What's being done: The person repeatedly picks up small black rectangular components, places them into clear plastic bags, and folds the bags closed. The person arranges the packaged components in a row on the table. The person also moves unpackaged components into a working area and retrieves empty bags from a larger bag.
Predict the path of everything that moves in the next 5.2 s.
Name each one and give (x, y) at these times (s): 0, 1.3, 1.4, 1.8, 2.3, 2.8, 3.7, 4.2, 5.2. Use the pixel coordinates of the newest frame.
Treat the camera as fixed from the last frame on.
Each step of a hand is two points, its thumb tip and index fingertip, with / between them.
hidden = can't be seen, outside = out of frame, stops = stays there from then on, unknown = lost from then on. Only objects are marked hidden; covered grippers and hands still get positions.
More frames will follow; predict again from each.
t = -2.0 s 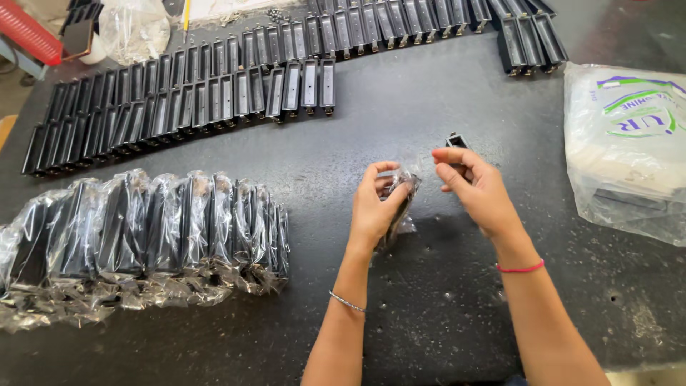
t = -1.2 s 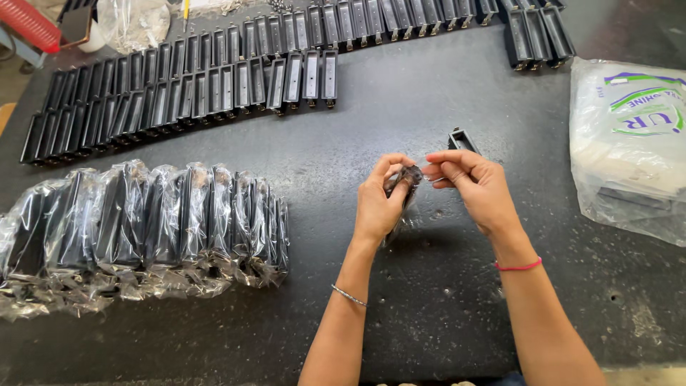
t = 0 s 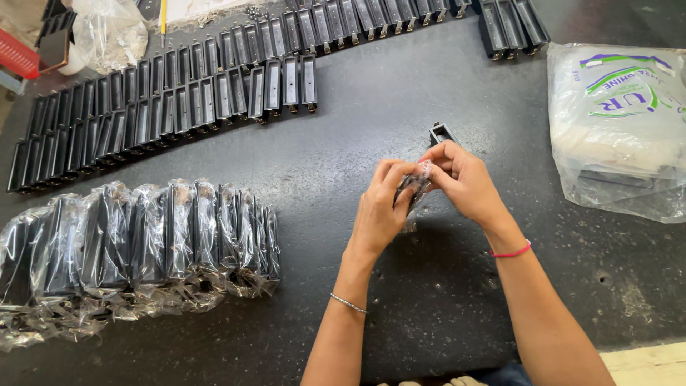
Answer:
black component wrapped in clear plastic: (408, 193) (413, 198) (413, 199) (417, 195) (423, 193) (415, 185) (118, 144) (52, 200) hidden
black rectangular component: (444, 142) (444, 142) (444, 142) (444, 142) (444, 142) (444, 142) (444, 142) (444, 142) (399, 175)
left hand: (413, 186)/(416, 169) (422, 185)/(416, 161) (424, 185)/(419, 162) (422, 183)/(423, 167) (433, 180)/(423, 154) (425, 157)/(408, 133) (206, 139)/(167, 104) (93, 179)/(67, 160) (358, 176)/(351, 163)
right hand: (427, 164)/(424, 162) (432, 167)/(425, 165) (431, 164)/(425, 163) (440, 165)/(426, 163) (453, 166)/(433, 158) (429, 148)/(425, 141) (391, 151)/(384, 148) (390, 165)/(382, 167) (401, 198)/(401, 159)

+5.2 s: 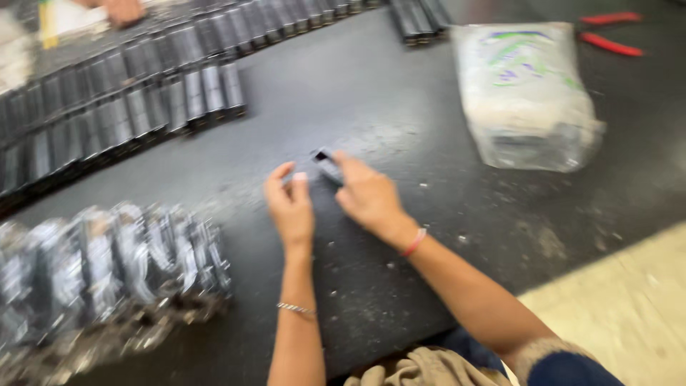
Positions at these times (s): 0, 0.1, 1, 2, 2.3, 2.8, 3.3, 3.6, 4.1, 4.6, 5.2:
clear plastic bag: hidden hidden hidden (353, 224) (355, 240) (354, 246) (347, 246) (364, 248) (351, 255) (295, 253) (314, 273)
left hand: (298, 176)/(289, 164) (293, 173)/(285, 165) (311, 163)/(302, 155) (319, 183)/(320, 177) (329, 194)/(323, 183) (313, 181)/(320, 192) (318, 182)/(317, 184) (310, 177)/(319, 188) (303, 179)/(313, 187) (270, 188)/(278, 193) (289, 182)/(293, 167)
right hand: (344, 192)/(337, 153) (339, 192)/(342, 148) (548, 123)/(547, 119) (359, 155)/(359, 142) (350, 179)/(347, 174) (335, 179)/(335, 182) (335, 178)/(335, 176) (332, 174)/(333, 182) (331, 175)/(329, 184) (342, 167)/(340, 186) (327, 245)/(304, 245)

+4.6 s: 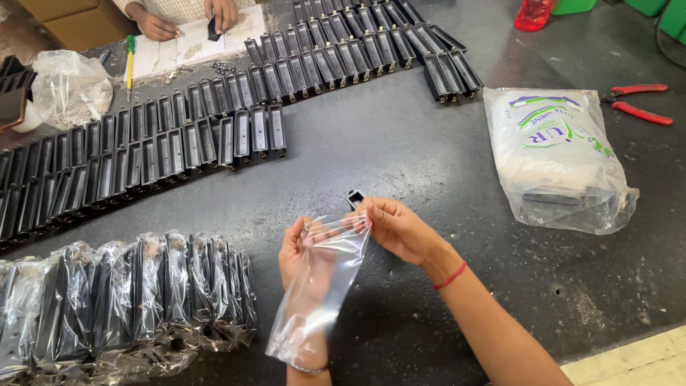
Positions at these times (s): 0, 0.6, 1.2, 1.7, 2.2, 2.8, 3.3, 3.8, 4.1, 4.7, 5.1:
black rectangular component: (362, 208) (362, 208) (362, 208) (362, 208) (362, 208) (362, 208) (367, 215) (363, 245) (342, 224) (349, 212) (343, 213)
clear plastic bag: (319, 287) (336, 310) (414, 184) (365, 201) (311, 215) (304, 224) (299, 231) (306, 235) (315, 221) (334, 212) (345, 210)
left hand: (300, 222)/(307, 227) (320, 218)/(324, 203) (419, 258)/(414, 250) (317, 212)/(318, 205) (263, 224)/(262, 227) (347, 234)/(334, 201) (316, 235)/(308, 204) (327, 223)/(318, 207) (339, 230)/(328, 207) (348, 229)/(342, 203) (367, 229)/(362, 201)
right hand: (372, 208)/(368, 225) (352, 282)/(329, 280) (378, 195)/(391, 158) (355, 242)/(355, 172) (340, 261)/(336, 196) (349, 252)/(339, 208) (373, 230)/(376, 195) (373, 235)/(361, 232) (347, 233)/(340, 210) (363, 216)/(349, 202) (359, 230)/(350, 204)

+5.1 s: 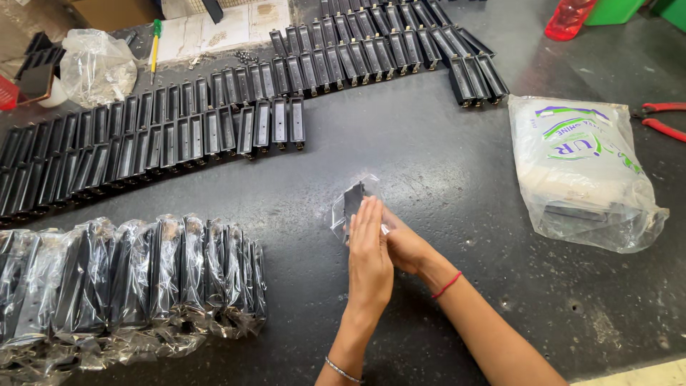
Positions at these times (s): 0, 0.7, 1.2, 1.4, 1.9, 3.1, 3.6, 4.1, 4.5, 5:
black rectangular component: (357, 209) (363, 222) (366, 223) (362, 229) (373, 222) (373, 259) (374, 267) (364, 260) (359, 233) (374, 209)
clear plastic bag: (357, 207) (355, 217) (366, 217) (364, 221) (376, 216) (376, 264) (381, 257) (375, 254) (361, 216) (374, 191)
left hand: (379, 227)/(376, 199) (394, 231)/(389, 205) (410, 238)/(406, 209) (414, 236)/(405, 206) (419, 235)/(408, 209) (371, 242)/(352, 215) (380, 240)/(361, 236) (356, 226)/(349, 230) (341, 207)/(341, 215) (379, 237)/(346, 204)
right hand: (369, 227)/(362, 202) (383, 225)/(382, 216) (400, 212)/(389, 216) (390, 221)/(382, 219) (396, 214)/(395, 221) (383, 249)/(373, 241) (416, 173)/(430, 139) (401, 212)/(403, 200) (385, 209)/(374, 202) (400, 192)/(398, 192)

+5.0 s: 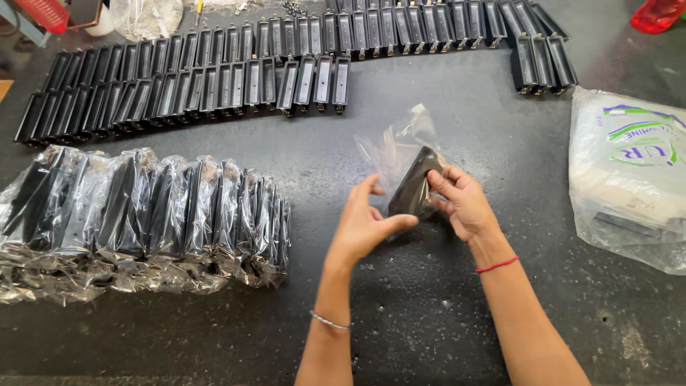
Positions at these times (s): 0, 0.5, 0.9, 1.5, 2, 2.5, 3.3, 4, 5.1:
black rectangular component: (414, 184) (394, 216) (392, 227) (426, 205) (406, 209) (413, 200) (413, 196) (428, 198) (430, 216)
clear plastic bag: (406, 169) (389, 214) (389, 221) (425, 198) (406, 198) (413, 196) (416, 193) (429, 195) (433, 211)
left hand: (406, 216)/(376, 178) (379, 189)/(374, 185) (379, 199)/(375, 186) (423, 175)/(401, 157) (392, 166)/(399, 154) (418, 168)/(414, 153) (418, 178)/(417, 161) (436, 189)/(432, 168) (442, 185)/(442, 170)
right hand: (434, 174)/(431, 174) (405, 199)/(397, 192) (396, 204)/(388, 197) (440, 180)/(425, 175) (412, 158)/(363, 170) (427, 174)/(439, 146) (446, 161)/(445, 152) (447, 172)/(438, 162) (464, 188)/(451, 173)

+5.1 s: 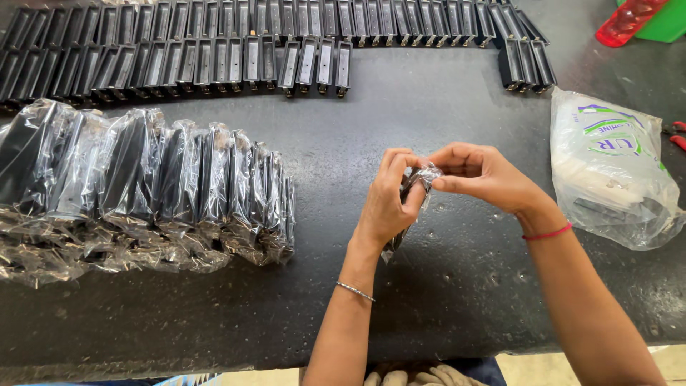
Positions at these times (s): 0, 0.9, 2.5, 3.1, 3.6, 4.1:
black rectangular component: (408, 209) (417, 204) (431, 187) (382, 204) (388, 180) (211, 86)
clear plastic bag: (411, 205) (417, 204) (433, 186) (382, 204) (388, 180) (211, 86)
left hand: (420, 180)/(421, 164) (435, 175)/(432, 157) (446, 155)/(430, 133) (399, 176)/(379, 146) (392, 194)/(363, 158) (227, 115)/(195, 82)
right hand: (440, 183)/(428, 168) (444, 155)/(441, 153) (439, 146)/(424, 130) (403, 172)/(394, 159) (411, 157)/(404, 148) (446, 135)/(441, 129)

